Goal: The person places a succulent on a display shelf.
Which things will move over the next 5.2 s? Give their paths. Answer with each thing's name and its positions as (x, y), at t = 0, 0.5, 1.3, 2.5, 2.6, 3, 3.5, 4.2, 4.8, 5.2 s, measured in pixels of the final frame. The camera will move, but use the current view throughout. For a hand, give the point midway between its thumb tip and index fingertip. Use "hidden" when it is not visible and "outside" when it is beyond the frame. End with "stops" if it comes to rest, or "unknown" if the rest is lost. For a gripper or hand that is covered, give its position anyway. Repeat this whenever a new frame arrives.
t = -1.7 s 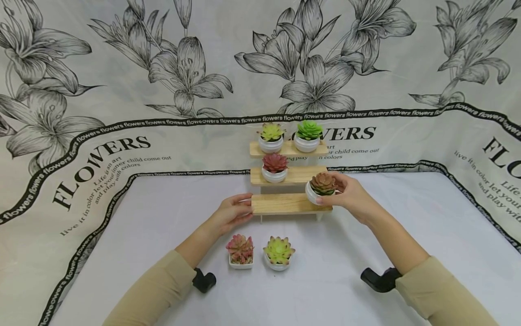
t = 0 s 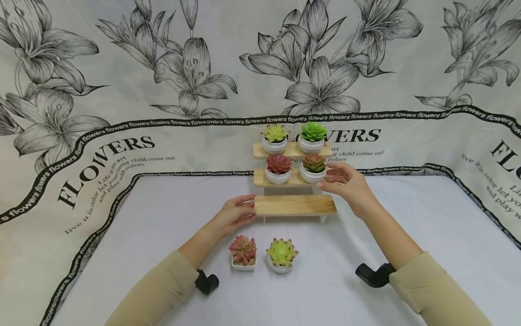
yellow-green succulent in round white pot: (282, 255) (282, 255) (282, 255) (282, 257) (282, 257) (281, 257) (283, 246) (284, 229) (281, 212) (278, 204)
right hand: (330, 173) (325, 207) (304, 247) (286, 257) (286, 257) (287, 256) (288, 246) (289, 229) (288, 211) (285, 202)

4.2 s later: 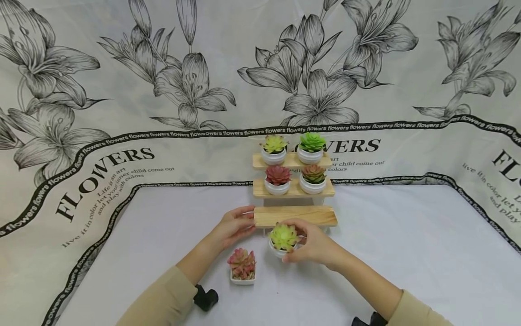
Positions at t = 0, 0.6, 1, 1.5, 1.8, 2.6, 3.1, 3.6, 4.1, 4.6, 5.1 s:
yellow-green succulent in round white pot: (283, 240) (280, 222) (278, 214) (276, 211) stops
right hand: (289, 240) (287, 222) (284, 213) (283, 210) (284, 210) (303, 220) (299, 241) (276, 259) (258, 264) (251, 265) (252, 266)

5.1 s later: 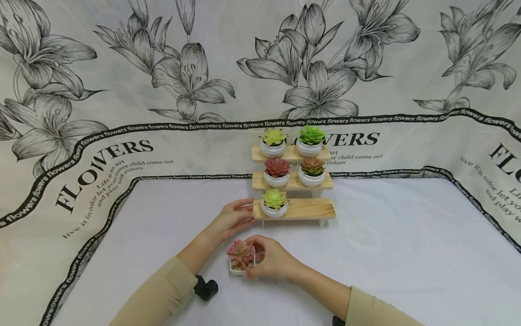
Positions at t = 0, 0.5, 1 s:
pink succulent in square white pot: (241, 257) (253, 259) (277, 251)
right hand: (251, 258) (262, 259) (283, 253)

